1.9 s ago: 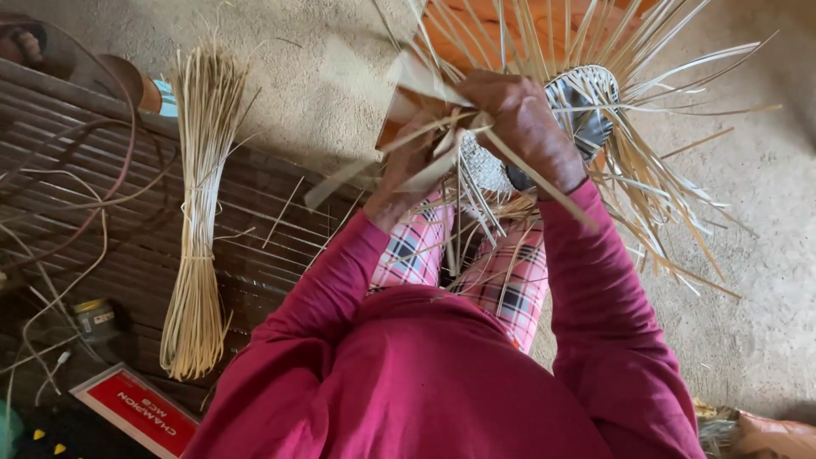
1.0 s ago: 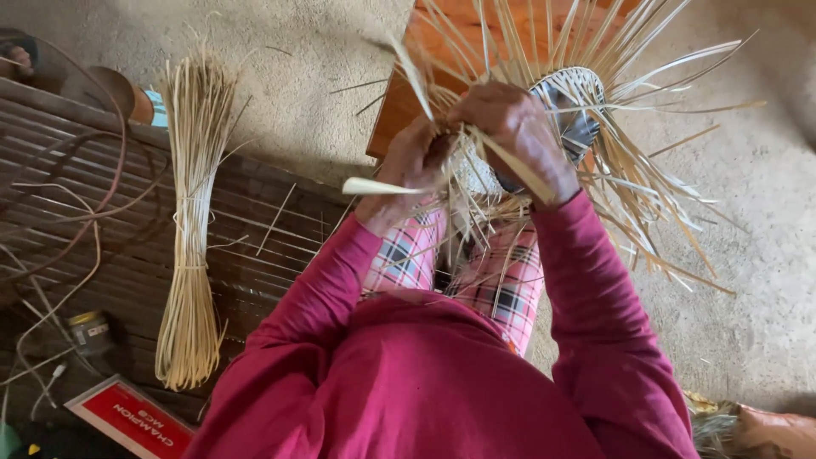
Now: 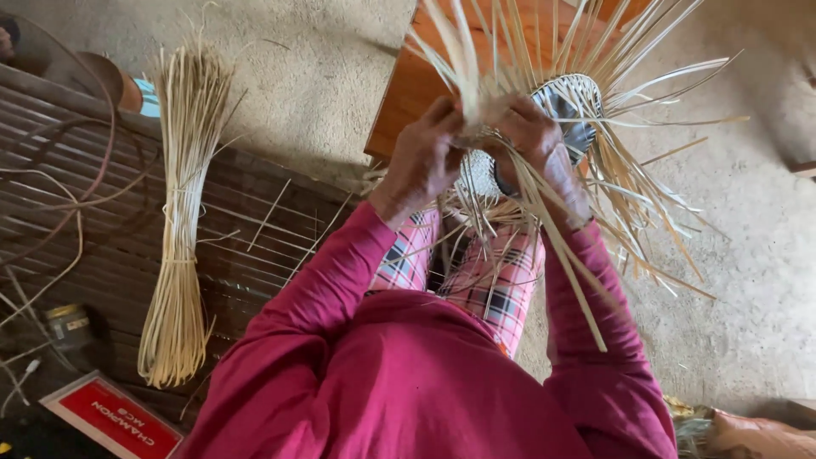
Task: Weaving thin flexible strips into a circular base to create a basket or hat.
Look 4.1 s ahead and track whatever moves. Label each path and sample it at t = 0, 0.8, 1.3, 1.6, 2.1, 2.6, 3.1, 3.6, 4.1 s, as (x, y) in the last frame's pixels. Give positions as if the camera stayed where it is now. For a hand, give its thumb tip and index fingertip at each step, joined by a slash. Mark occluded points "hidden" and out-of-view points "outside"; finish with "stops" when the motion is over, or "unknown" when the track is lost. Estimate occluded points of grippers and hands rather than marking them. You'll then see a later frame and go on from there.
left hand: (473, 129)/(479, 121) (468, 134)/(473, 133) (471, 126)/(470, 130) (479, 129)/(477, 120) (480, 133)/(487, 117) (480, 121)/(496, 125) (483, 124)/(477, 130) (484, 120)/(483, 130) (489, 125)/(489, 126)
right hand: (472, 136)/(476, 119) (486, 107)/(485, 114) (479, 95)/(480, 107) (481, 133)/(496, 120) (490, 88)/(489, 105) (487, 108)/(495, 114) (491, 99)/(492, 106) (501, 114)/(504, 118) (502, 116)/(514, 118)

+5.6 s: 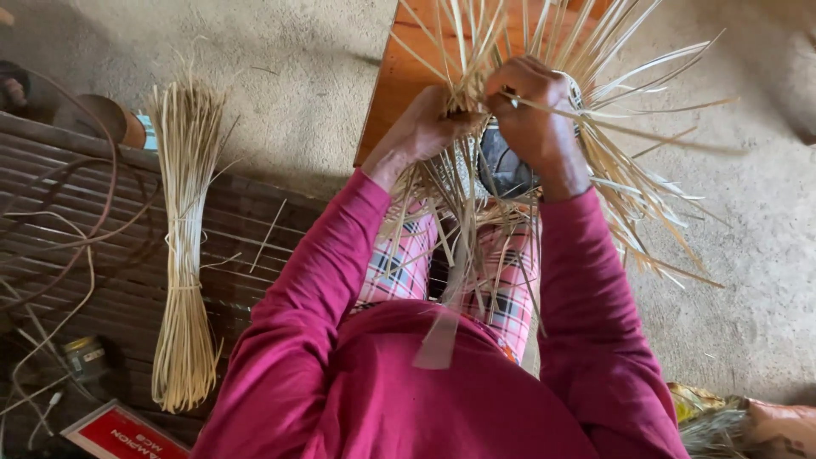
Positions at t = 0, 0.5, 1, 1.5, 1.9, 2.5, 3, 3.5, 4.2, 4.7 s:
partly woven straw basket with dark round base: (513, 131) (517, 133) (521, 128) (521, 134) (519, 135) (522, 131) (529, 131) (529, 130) (512, 131) (508, 131)
left hand: (476, 122)/(478, 116) (482, 118)/(478, 119) (486, 114)/(487, 103) (486, 121)/(478, 108) (489, 116)/(484, 104) (472, 108)/(488, 60) (493, 101)/(497, 47) (414, 132)/(408, 124) (415, 156)/(425, 154) (419, 151)/(417, 151)
right hand: (492, 89)/(492, 98) (485, 92)/(495, 103) (511, 118)/(514, 126) (518, 135)/(527, 146) (585, 29)/(573, 31) (504, 102)/(498, 94) (417, 171)/(408, 174) (416, 190)/(402, 192) (456, 141)/(457, 132) (415, 135)/(425, 139)

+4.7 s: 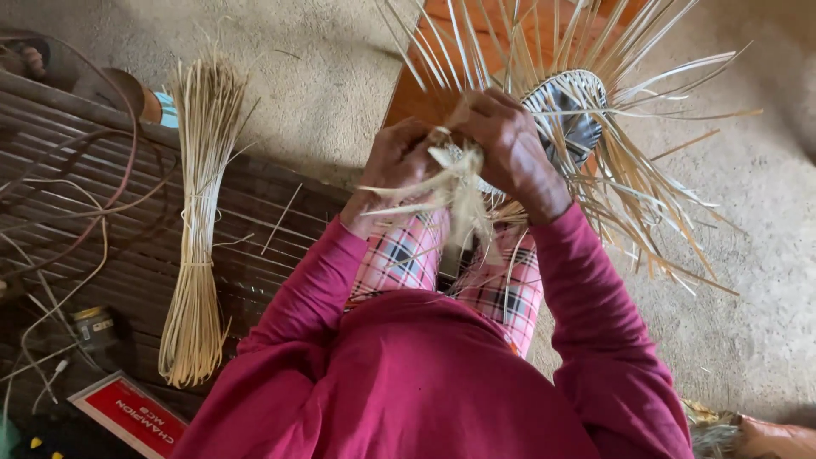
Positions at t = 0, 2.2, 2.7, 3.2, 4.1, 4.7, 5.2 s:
left hand: (442, 144)/(441, 144) (463, 132)/(473, 125) (449, 144)/(458, 122) (465, 125)/(465, 130) (484, 121)/(487, 94) (487, 121)/(493, 106) (492, 117)/(501, 106)
right hand: (441, 127)/(451, 132) (478, 91)/(479, 99) (482, 86)/(486, 113) (480, 106)/(486, 116) (490, 102)/(494, 97) (486, 97)/(498, 100) (504, 92)/(513, 95)

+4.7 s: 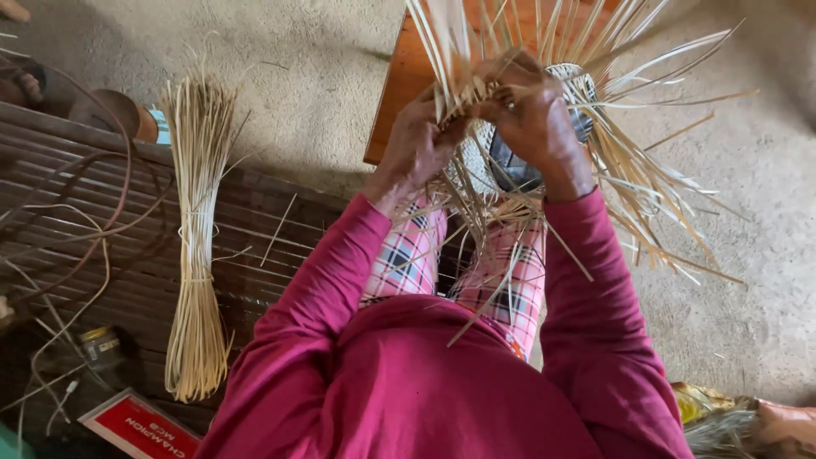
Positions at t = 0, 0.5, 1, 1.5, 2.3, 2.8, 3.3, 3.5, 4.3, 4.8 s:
left hand: (469, 122)/(474, 106) (475, 118)/(482, 106) (476, 113)/(476, 111) (484, 110)/(477, 115) (485, 113)/(488, 112) (488, 116)/(492, 109) (496, 99)/(489, 101) (490, 94)/(459, 101) (467, 109)/(447, 85) (437, 123)/(406, 152)
right hand: (465, 99)/(478, 100) (483, 92)/(492, 95) (484, 84)/(492, 89) (490, 92)/(489, 105) (500, 86)/(499, 99) (500, 86)/(506, 90) (509, 146)/(502, 119) (469, 178)/(456, 159) (456, 212)/(450, 187) (453, 223)/(440, 209)

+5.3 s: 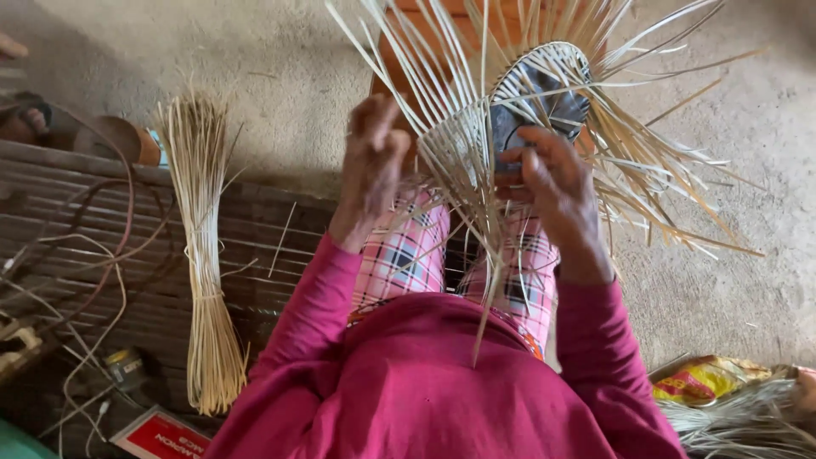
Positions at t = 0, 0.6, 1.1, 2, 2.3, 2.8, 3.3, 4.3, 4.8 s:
left hand: (408, 132)/(402, 100) (369, 196)/(359, 189) (360, 199)/(350, 206) (359, 200)/(349, 208) (361, 203)/(350, 208) (361, 202)/(351, 208) (362, 201)/(351, 207) (364, 201)/(352, 208) (332, 186)/(333, 176)
right hand: (522, 158)/(508, 147) (491, 136)/(485, 137) (468, 137)/(470, 149) (469, 150)/(476, 152) (478, 143)/(483, 160) (450, 152)/(460, 165) (454, 145)/(466, 160) (442, 159)/(450, 170) (433, 142)/(448, 164)

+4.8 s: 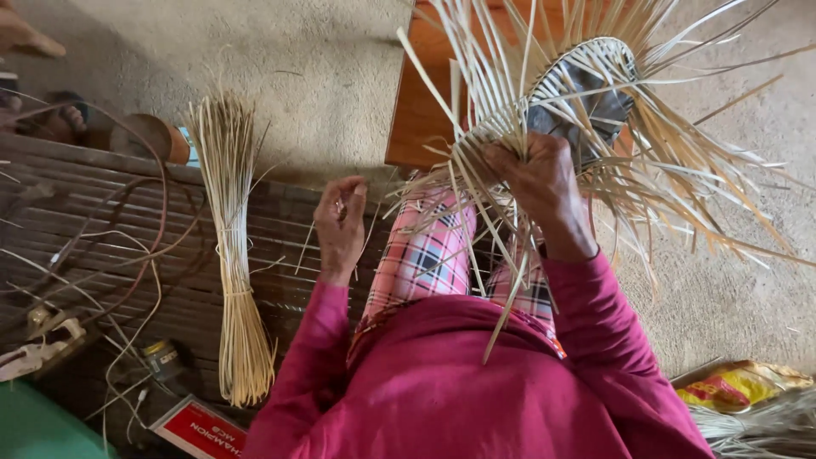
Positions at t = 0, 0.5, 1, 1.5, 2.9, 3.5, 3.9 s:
partly woven straw basket with dark round base: (564, 107) (553, 100) (554, 106) (538, 109) stops
left hand: (366, 191)/(367, 181) (463, 120)/(448, 153) (439, 163)/(433, 145) (428, 156)/(429, 155) (429, 146)/(408, 143) (440, 162)/(442, 161) (437, 161)/(444, 164)
right hand: (471, 147)/(485, 169) (472, 155)/(487, 176) (476, 156)/(493, 179) (478, 157)/(493, 181) (465, 170)/(450, 179) (445, 147)/(441, 147) (445, 157)/(445, 162)

